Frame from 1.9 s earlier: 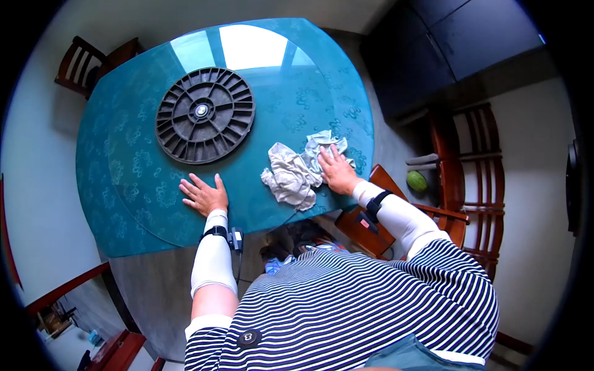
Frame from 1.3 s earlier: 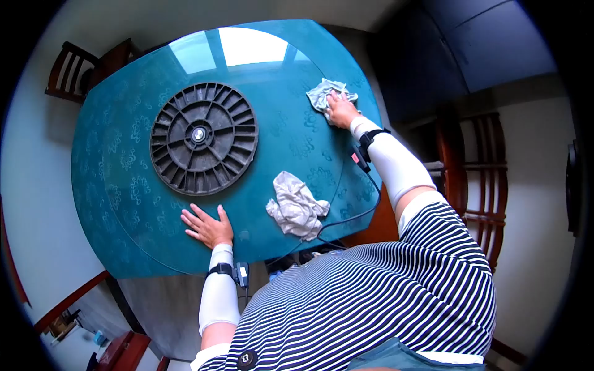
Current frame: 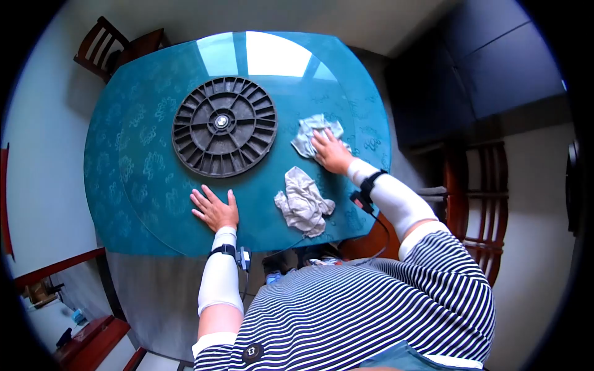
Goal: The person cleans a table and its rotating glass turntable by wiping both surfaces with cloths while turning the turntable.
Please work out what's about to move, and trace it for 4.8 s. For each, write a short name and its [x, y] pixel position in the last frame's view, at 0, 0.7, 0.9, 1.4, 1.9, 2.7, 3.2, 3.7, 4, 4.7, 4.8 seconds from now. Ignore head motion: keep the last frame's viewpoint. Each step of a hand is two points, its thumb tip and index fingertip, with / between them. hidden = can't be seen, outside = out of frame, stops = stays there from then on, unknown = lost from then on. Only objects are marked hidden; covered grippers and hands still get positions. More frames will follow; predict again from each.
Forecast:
pale blue-green cloth: [316, 135] [304, 136] [294, 106] [275, 52] [290, 49] [329, 175] [304, 175] [294, 94] [287, 81] [295, 213] [302, 214]
grey-white cloth: [303, 202] [303, 202] [303, 202] [303, 202] [303, 202] [303, 202] [270, 213] [217, 212] stops
right hand: [317, 156]/[312, 140] [307, 155]/[298, 140] [291, 123]/[284, 109] [271, 61]/[269, 52] [283, 58]/[286, 48] [317, 194]/[319, 175] [304, 191]/[298, 175] [291, 105]/[288, 93] [285, 93]/[282, 82] [296, 234]/[288, 218] [303, 233]/[297, 217]

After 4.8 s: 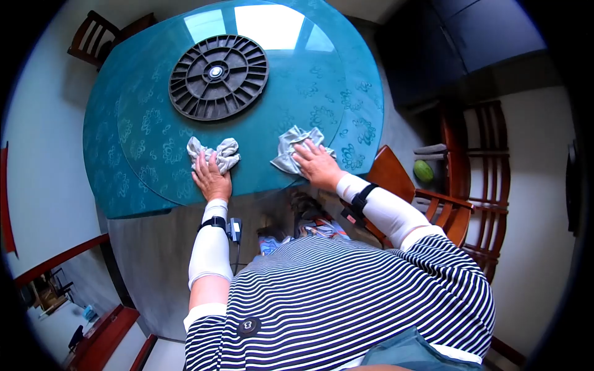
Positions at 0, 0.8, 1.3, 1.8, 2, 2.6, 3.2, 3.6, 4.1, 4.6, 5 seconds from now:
pale blue-green cloth: [299, 149] [312, 40] [286, 109] [298, 134] [297, 131] [295, 128] [155, 162] [219, 153] [181, 176] [263, 166] [303, 134]
grey-white cloth: [213, 154] [213, 158] [212, 154] [302, 258] [390, 341] [223, 304] [136, 216] [132, 189] [148, 161] [148, 164] [147, 166]
left hand: [226, 168]/[214, 153] [225, 166]/[213, 151] [218, 164]/[207, 155] [346, 366]/outside outside [216, 318]/[205, 319] [131, 224]/[126, 207] [125, 195]/[124, 183] [139, 170]/[140, 154] [146, 180]/[144, 147] [145, 181]/[143, 147]
right hand: [302, 169]/[294, 153] [305, 51]/[304, 41] [285, 126]/[279, 112] [295, 156]/[294, 142] [294, 149]/[292, 132] [294, 147]/[291, 131] [161, 180]/[151, 171] [221, 171]/[219, 157] [180, 194]/[177, 179] [253, 178]/[260, 165] [296, 138]/[308, 130]

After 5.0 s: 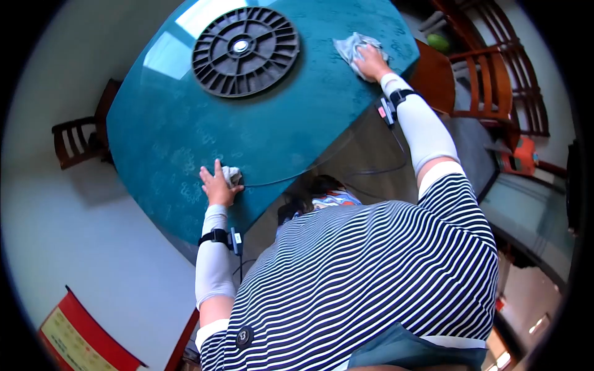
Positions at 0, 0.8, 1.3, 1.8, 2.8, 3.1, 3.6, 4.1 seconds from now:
pale blue-green cloth: [359, 53] [272, 124] [252, 124] [202, 87] [163, 70] [161, 119] [269, 172] [344, 154]
grey-white cloth: [231, 176] [211, 189] [206, 197] [204, 194] [202, 193] [202, 195] [204, 199] [209, 196]
left hand: [241, 189]/[216, 161] [211, 181]/[204, 169] [197, 179]/[201, 180] [195, 181]/[200, 182] [192, 180]/[200, 185] [192, 181]/[201, 184] [191, 183]/[199, 182] [194, 178]/[201, 177]
right hand: [357, 59]/[359, 47] [266, 151]/[263, 126] [251, 146]/[244, 127] [199, 102]/[198, 86] [162, 82]/[158, 74] [168, 131]/[157, 126] [288, 190]/[268, 181] [344, 132]/[338, 135]

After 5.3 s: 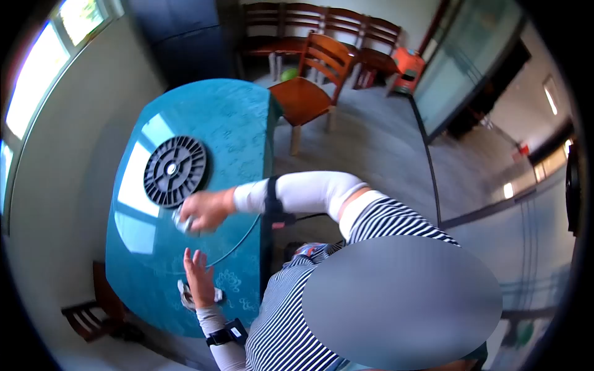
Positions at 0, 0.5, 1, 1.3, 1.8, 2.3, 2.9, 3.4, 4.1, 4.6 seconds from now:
pale blue-green cloth: [185, 220] [201, 250] [207, 237] [205, 232] [209, 234] [193, 233] [198, 240] [204, 226] [143, 232] [124, 173]
left hand: [183, 262]/[191, 252] [189, 258]/[196, 237] [189, 242]/[199, 223] [181, 238]/[191, 219] [191, 250]/[194, 229] [177, 250]/[178, 233] [197, 256]/[200, 245] [196, 267]/[181, 267] stops
right hand: [195, 230]/[185, 223] [213, 253]/[204, 234] [211, 233]/[205, 218] [207, 231]/[199, 214] [199, 218]/[195, 205] [192, 211]/[193, 206] [207, 231]/[199, 230] [218, 228]/[206, 222] [152, 233]/[145, 233] [130, 176]/[125, 174]

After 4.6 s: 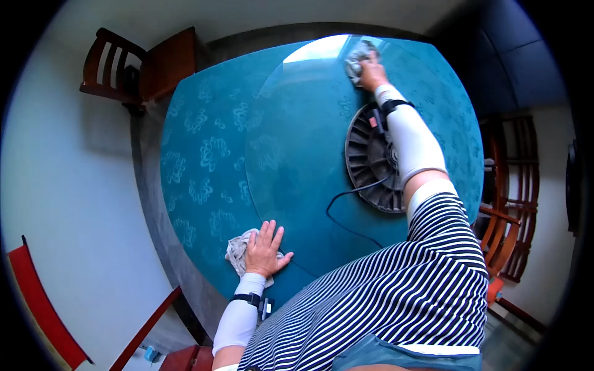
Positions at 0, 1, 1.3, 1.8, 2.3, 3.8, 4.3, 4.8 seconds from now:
pale blue-green cloth: [361, 63] [386, 68] [419, 71] [281, 68] [291, 147] [339, 266] [357, 266] [322, 143]
right hand: [361, 76]/[358, 63] [388, 78]/[384, 69] [411, 72]/[415, 68] [295, 83]/[284, 77] [310, 159]/[308, 158] [352, 285]/[349, 282] [349, 283]/[351, 269] [308, 159]/[314, 139]

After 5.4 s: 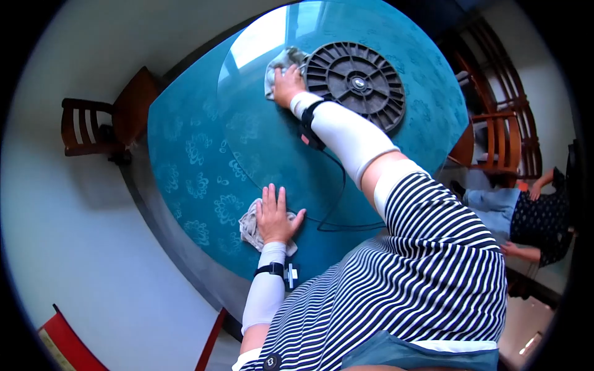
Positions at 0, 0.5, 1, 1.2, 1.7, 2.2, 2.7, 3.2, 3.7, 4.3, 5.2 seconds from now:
pale blue-green cloth: [284, 72] [346, 152] [417, 189] [325, 195] [346, 195] [429, 206] [372, 190] [452, 148] [383, 157] [424, 140] [377, 59]
left hand: [302, 211]/[282, 188] [301, 211]/[282, 191] [293, 207]/[280, 190] [287, 204]/[270, 188] [299, 207]/[279, 187] [298, 210]/[283, 192] [326, 185]/[313, 167] [354, 180]/[333, 165] [341, 182]/[328, 165] stops
right hand: [272, 86]/[279, 69] [346, 170]/[341, 152] [414, 198]/[417, 184] [331, 213]/[323, 197] [347, 220]/[340, 208] [429, 213]/[426, 207] [367, 215]/[360, 203] [447, 156]/[449, 145] [387, 181]/[378, 172] [425, 160]/[419, 149] [375, 73]/[367, 66]

